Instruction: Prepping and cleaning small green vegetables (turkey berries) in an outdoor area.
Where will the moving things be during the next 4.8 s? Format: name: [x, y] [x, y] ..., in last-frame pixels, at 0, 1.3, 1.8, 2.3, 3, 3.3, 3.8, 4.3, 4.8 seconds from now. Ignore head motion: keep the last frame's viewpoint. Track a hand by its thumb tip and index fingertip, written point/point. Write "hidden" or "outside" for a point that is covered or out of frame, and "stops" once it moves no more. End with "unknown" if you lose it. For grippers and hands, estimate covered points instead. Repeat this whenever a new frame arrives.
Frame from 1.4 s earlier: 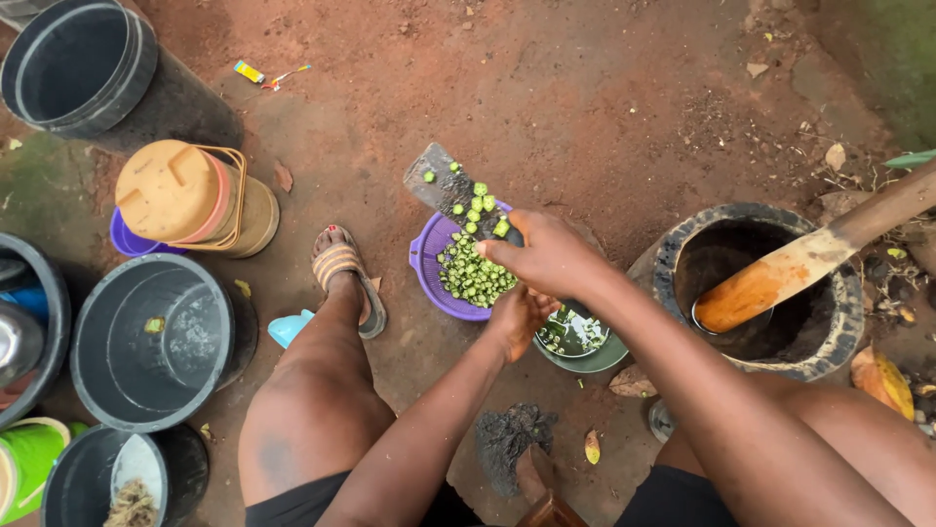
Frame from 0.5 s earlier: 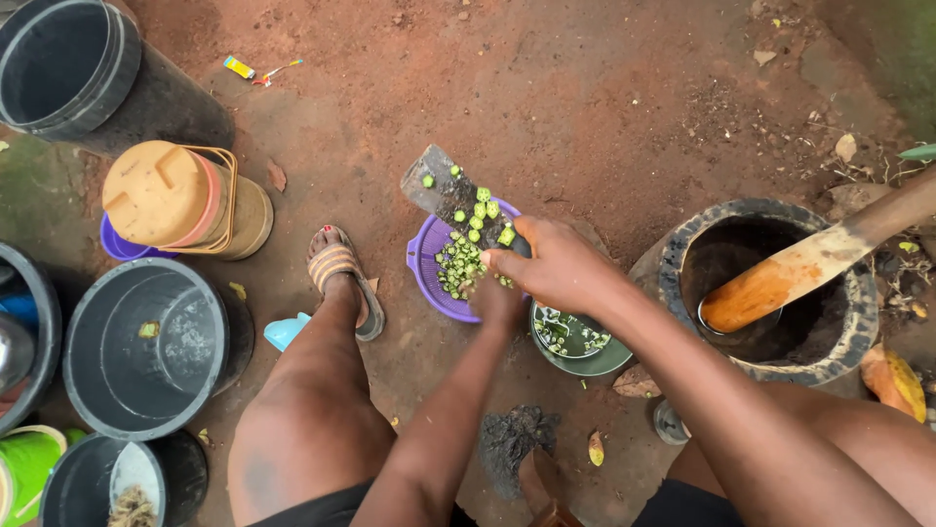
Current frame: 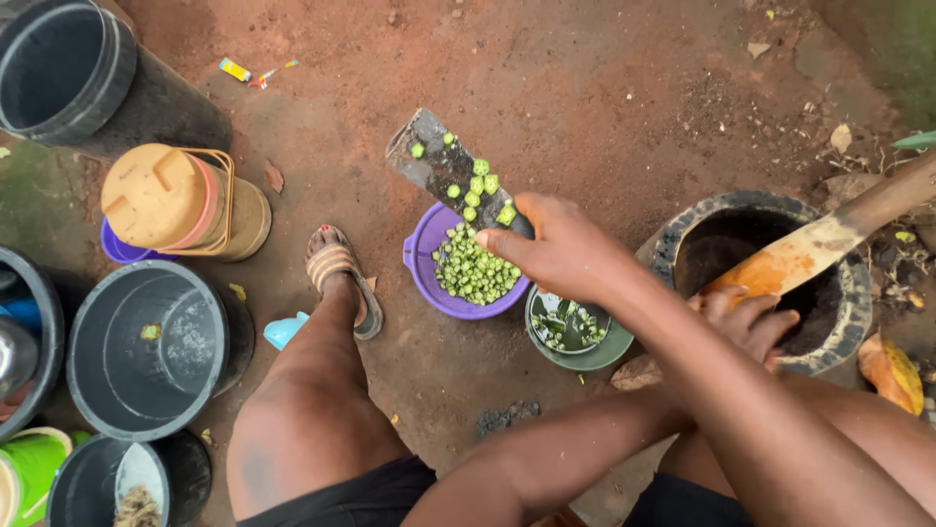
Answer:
broad dark-bladed knife: [484, 201] [499, 220] [522, 234] [554, 200] [525, 188] [512, 203] [506, 200] [510, 199] [515, 205]
small green okra pod: hidden hidden hidden hidden [465, 214] [471, 208] [494, 224] [458, 205] [481, 219]
left hand: [795, 372]/[790, 320] [571, 242]/[599, 233] [596, 279]/[619, 278] [594, 297]/[595, 301] [451, 217]/[463, 202] [457, 214]/[472, 197] [476, 232]/[494, 212] [459, 210]/[460, 189] [463, 217]/[481, 204]
right hand: [483, 239]/[511, 245] [494, 261]/[520, 254] [527, 270]/[558, 258] [544, 247]/[572, 241] [509, 226]/[516, 218] [489, 235]/[498, 225] [477, 240]/[489, 222] [486, 223]/[498, 230] [493, 228]/[509, 220]

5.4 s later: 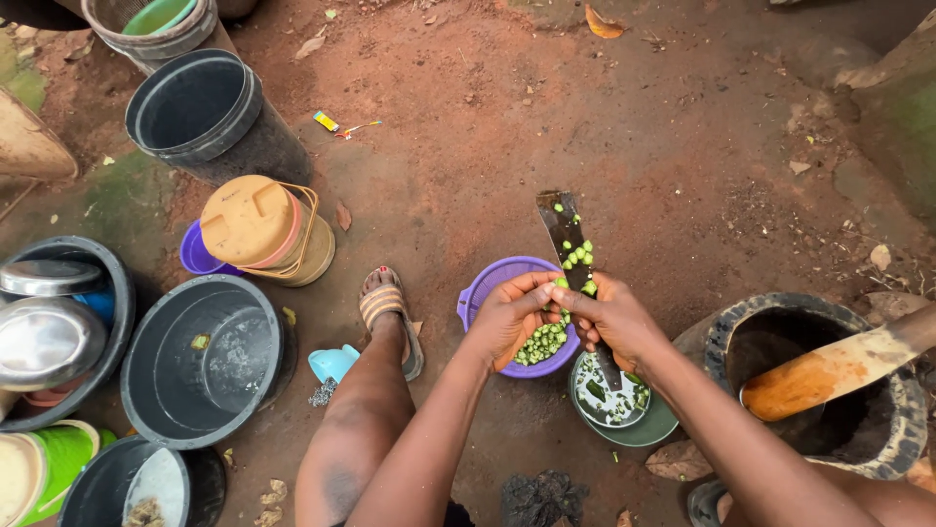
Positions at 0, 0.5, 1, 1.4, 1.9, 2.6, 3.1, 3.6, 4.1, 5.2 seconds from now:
broad dark-bladed knife: [582, 284] [579, 287] [579, 284] [575, 288] [575, 289] [570, 298] [567, 300] [575, 285] [565, 295] [570, 286]
left hand: [547, 288]/[561, 277] [545, 286]/[553, 279] [538, 283]/[546, 272] [541, 287]/[553, 276] [534, 286]/[540, 276] stops
right hand: [557, 292]/[563, 300] [557, 289]/[557, 304] [552, 290]/[557, 295] [552, 294]/[555, 304] [550, 292]/[552, 305] [552, 295]/[553, 314] [547, 298]/[554, 317] [552, 292]/[559, 300] [552, 291]/[553, 311] [552, 292]/[555, 302]

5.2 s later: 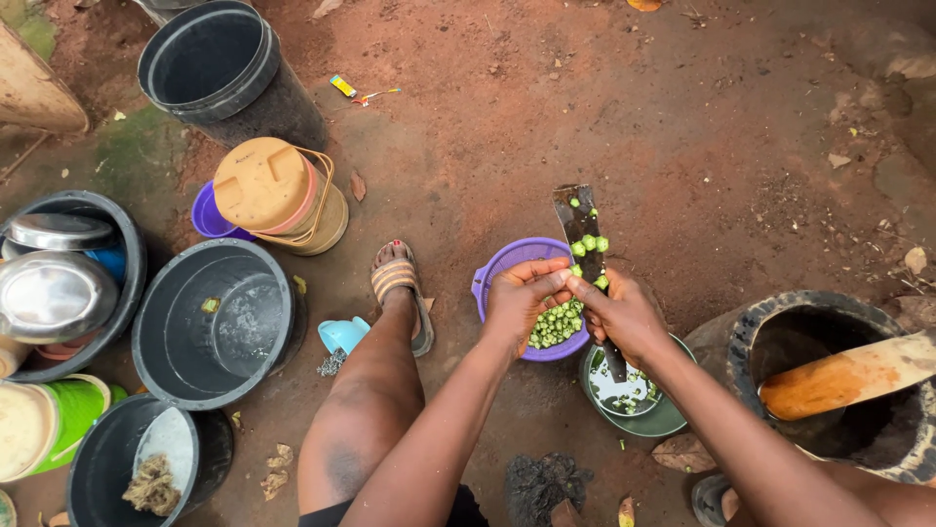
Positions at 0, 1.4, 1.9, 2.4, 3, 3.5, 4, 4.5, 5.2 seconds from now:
broad dark-bladed knife: [592, 275] [597, 275] [591, 282] [591, 281] [592, 282] [568, 276] [578, 285] [590, 289] [610, 285]
left hand: [560, 273]/[565, 264] [557, 271]/[555, 254] [558, 272]/[556, 259] [558, 273]/[559, 259] [507, 245]/[523, 255] [582, 335]/[593, 338] [616, 374]/[625, 357] [584, 364]/[591, 349] [635, 341]/[643, 331]
right hand: [573, 280]/[575, 290] [577, 279]/[582, 293] [575, 280]/[580, 304] [577, 279]/[574, 298] [572, 290]/[589, 306] [562, 296]/[577, 298] [572, 310]/[582, 305] [581, 310]/[595, 315] [602, 310]/[617, 309]

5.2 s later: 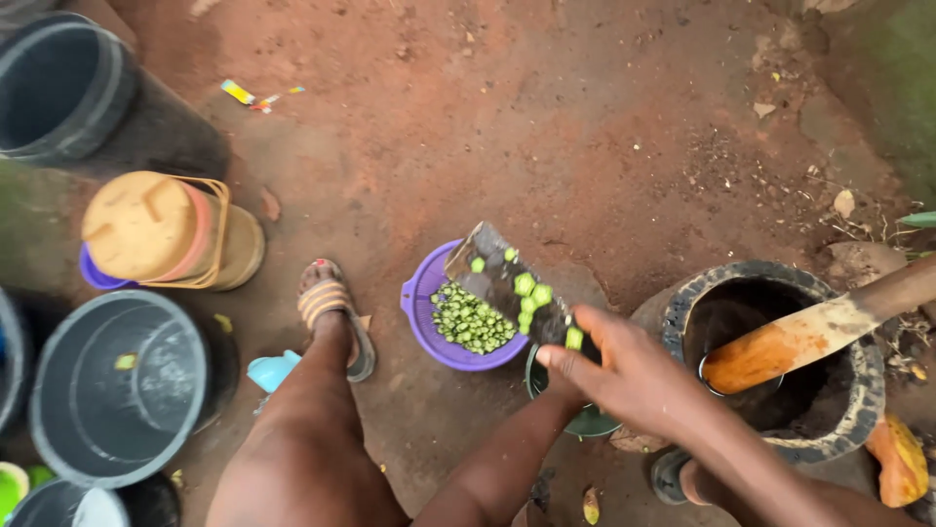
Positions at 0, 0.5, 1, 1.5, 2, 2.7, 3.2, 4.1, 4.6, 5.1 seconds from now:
broad dark-bladed knife: [550, 321] [574, 298] [549, 299] [538, 293] [532, 301] [546, 295] [538, 303] [535, 301] [527, 311] [527, 309]
small green okra pod: hidden hidden [486, 306] [515, 308] [513, 304] [495, 299] [511, 307] [503, 298] stops
left hand: [596, 341]/[604, 327] [527, 357]/[531, 346] [481, 318]/[489, 292] [500, 319]/[517, 299] [498, 312]/[509, 295] [478, 298]/[498, 283] [493, 311]/[509, 296] [487, 306]/[500, 287] stops
right hand: [543, 357]/[562, 346] [559, 333]/[566, 327] [520, 341]/[532, 324] [503, 338]/[516, 314] [505, 323]/[511, 320] [515, 306]/[529, 311] [508, 320]/[514, 315] [503, 315]/[512, 315] [504, 318]/[508, 329] [499, 320]/[507, 320]

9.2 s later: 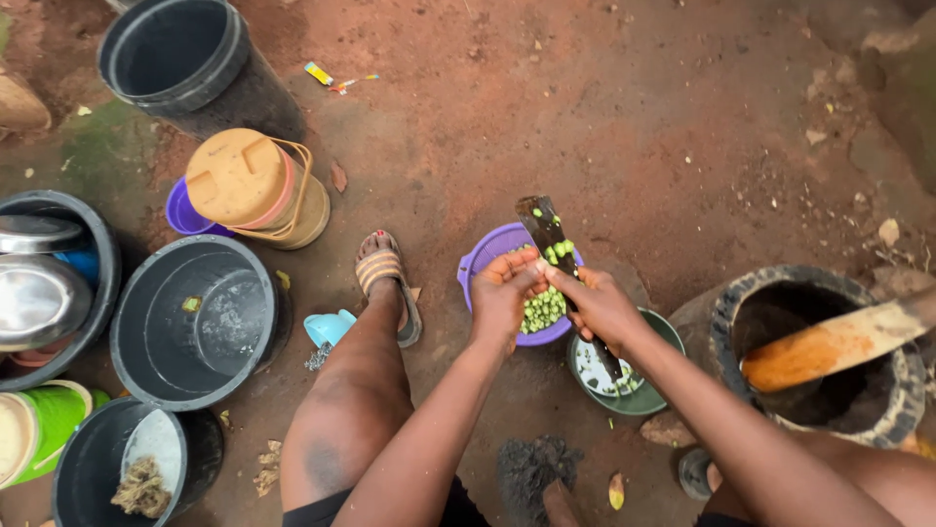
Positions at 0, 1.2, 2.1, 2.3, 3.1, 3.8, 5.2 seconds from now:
broad dark-bladed knife: [570, 277] [571, 273] [559, 273] [565, 274] [571, 255] [562, 258] [571, 260]
left hand: [536, 266]/[536, 256] [591, 358]/[593, 357] [607, 384]/[612, 382] [694, 335]/[704, 333] [708, 269]/[721, 274] [611, 301]/[631, 308] [579, 298]/[603, 307]
right hand: [554, 274]/[551, 291] [569, 290]/[585, 295] [569, 299]/[588, 297] [577, 299]/[598, 297] [588, 284]/[594, 295] [577, 286]/[590, 302] [586, 287]/[597, 298]

